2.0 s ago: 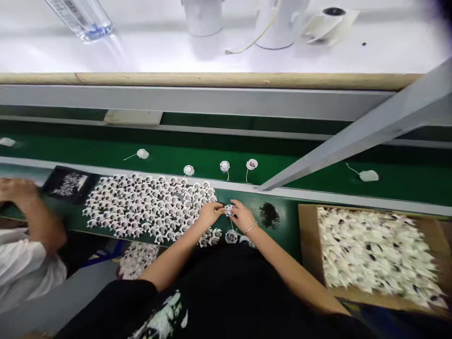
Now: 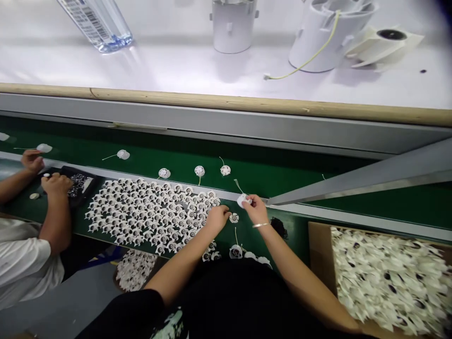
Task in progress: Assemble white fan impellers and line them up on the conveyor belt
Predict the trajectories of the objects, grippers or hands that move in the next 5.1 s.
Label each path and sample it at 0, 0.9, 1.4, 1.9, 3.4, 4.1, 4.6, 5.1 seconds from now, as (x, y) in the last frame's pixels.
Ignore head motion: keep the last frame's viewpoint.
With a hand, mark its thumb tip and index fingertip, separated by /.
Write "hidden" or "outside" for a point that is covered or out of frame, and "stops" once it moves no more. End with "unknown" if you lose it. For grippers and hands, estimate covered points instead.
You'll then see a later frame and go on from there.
white round fan housing with wire: (243, 201) (239, 225) (197, 197) stops
white round fan housing with wire: (236, 251) (236, 251) (234, 253) (249, 233) (234, 224) (199, 200) stops
white round fan housing with wire: (250, 256) (250, 256) (250, 256) (250, 256) (250, 256) (247, 253) (231, 244) (232, 239)
white fan impeller: hidden hidden (219, 222) (229, 222) hidden hidden hidden hidden
left hand: (232, 212)/(229, 210) (232, 214)/(228, 215) (221, 227)/(218, 224) (224, 223)/(223, 218) (220, 227)/(219, 223) (231, 243)/(232, 244) (222, 238)/(221, 236) (230, 235)/(228, 233)
right hand: (241, 198)/(243, 196) (232, 224)/(232, 217) (227, 247)/(229, 239) (243, 228)/(244, 224) (235, 220)/(232, 214) (245, 243)/(247, 241) (231, 250)/(229, 244) (233, 244)/(229, 242)

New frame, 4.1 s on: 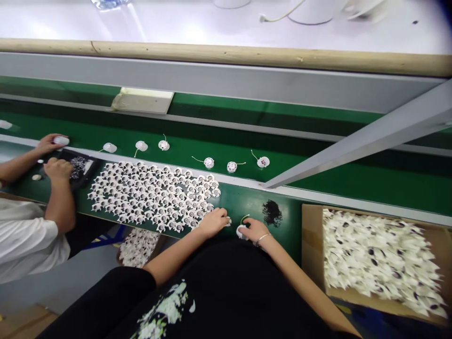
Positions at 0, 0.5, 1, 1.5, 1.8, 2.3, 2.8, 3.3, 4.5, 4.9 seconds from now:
white round fan housing with wire: (242, 232) (228, 223) (229, 216) (228, 214) (226, 215) (211, 145) stops
white round fan housing with wire: (259, 240) (259, 240) (259, 240) (259, 240) (259, 240) (259, 240) (251, 228) (234, 219) (235, 212) (252, 164)
white round fan housing with wire: (263, 162) (263, 162) (263, 162) (263, 162) (263, 162) (263, 162) (263, 162) (263, 162) (263, 162) (189, 143)
left hand: (228, 222)/(228, 223) (219, 217)/(218, 216) (227, 215)/(225, 213) (224, 217)/(223, 217) (227, 216)/(223, 218) unknown
right hand: (241, 223)/(243, 222) (227, 228)/(226, 223) (230, 223)/(226, 221) (226, 225)/(224, 221) (225, 224)/(224, 219) (247, 211)/(249, 204) (248, 225)/(250, 222) (237, 225)/(232, 223) (239, 223)/(234, 221) (244, 175)/(247, 168)

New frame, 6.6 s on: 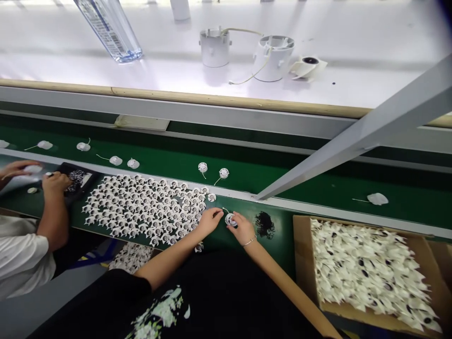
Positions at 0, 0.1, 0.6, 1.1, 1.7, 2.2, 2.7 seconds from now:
white round fan housing with wire: (230, 219) (229, 220) (238, 215) (226, 218) (221, 218) (179, 156) (179, 156)
left hand: (224, 212)/(222, 211) (227, 214)/(225, 214) (224, 212)/(224, 213) (229, 216)/(227, 215) (227, 214)/(226, 214) (219, 218)/(216, 215) (205, 256)/(200, 261)
right hand: (227, 223)/(230, 219) (225, 222)/(227, 217) (236, 219)/(237, 217) (225, 222)/(226, 215) (224, 222)/(225, 215) (233, 206)/(236, 191) (241, 261)/(243, 259)

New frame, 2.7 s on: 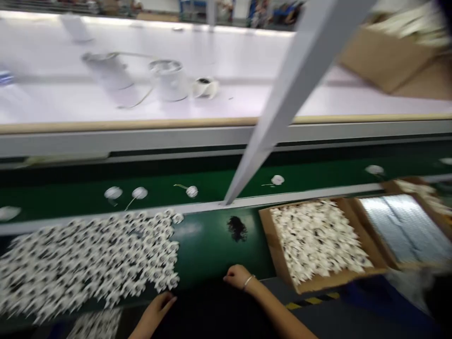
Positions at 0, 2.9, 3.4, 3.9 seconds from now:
white round fan housing with wire: (278, 180) (278, 180) (278, 180) (218, 195)

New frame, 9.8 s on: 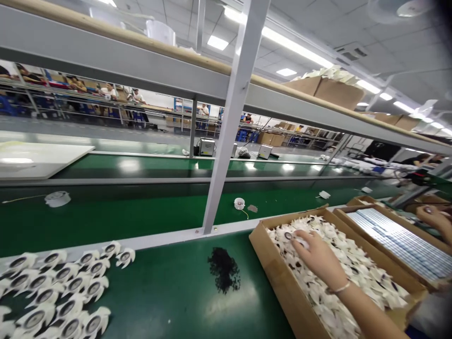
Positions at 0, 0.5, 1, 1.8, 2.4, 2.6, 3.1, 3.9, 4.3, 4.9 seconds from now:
white round fan housing with wire: (239, 203) (239, 203) (239, 203) (239, 203) (239, 203) (239, 203) (239, 203) (239, 203) (156, 217) (195, 248)
white fan impeller: hidden hidden (339, 247) (171, 285) (171, 286) (177, 283) (180, 272) (178, 266) stops
white fan impeller: hidden hidden hidden (162, 313) (179, 319) stops
right hand: (292, 237)/(291, 235) (308, 237)/(310, 241) (327, 244)/(322, 237) (188, 305)/(181, 293) (212, 253)/(211, 264) (211, 255)/(209, 263) (193, 256)/(191, 261) (186, 273)/(185, 278) (160, 219)/(143, 212) (196, 250)/(193, 240)

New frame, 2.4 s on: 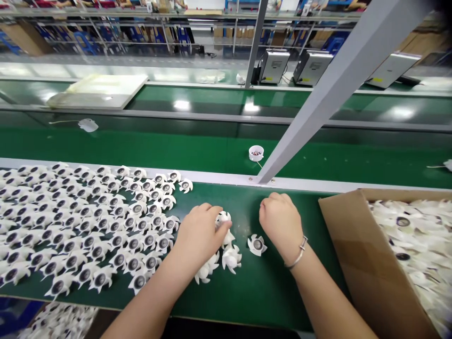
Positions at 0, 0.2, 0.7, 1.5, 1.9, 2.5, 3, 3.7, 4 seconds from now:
white round fan housing with wire: (256, 153) (256, 153) (256, 153) (256, 153) (205, 156) (247, 198) (235, 201) (235, 173) (235, 173)
white fan impeller: (223, 220) (229, 220) (231, 212) (229, 206) (231, 207) (229, 206) (235, 205) hidden hidden
white fan impeller: hidden hidden hidden hidden hidden (221, 234) (221, 234) (218, 233) (223, 218)
left hand: (228, 221)/(222, 214) (227, 222)/(225, 216) (230, 215)/(236, 213) (229, 215)/(228, 195) (230, 215)/(228, 192) (216, 201)/(216, 194) (226, 199)/(232, 197) (221, 228)/(221, 216) (226, 221)/(230, 219)
right hand: (266, 204)/(263, 213) (265, 205)/(260, 211) (245, 202)/(243, 206) (238, 215)/(235, 217) (211, 158)/(194, 148) (252, 200)/(248, 189) (237, 210)/(231, 206) (264, 200)/(259, 182) (271, 216)/(268, 222)

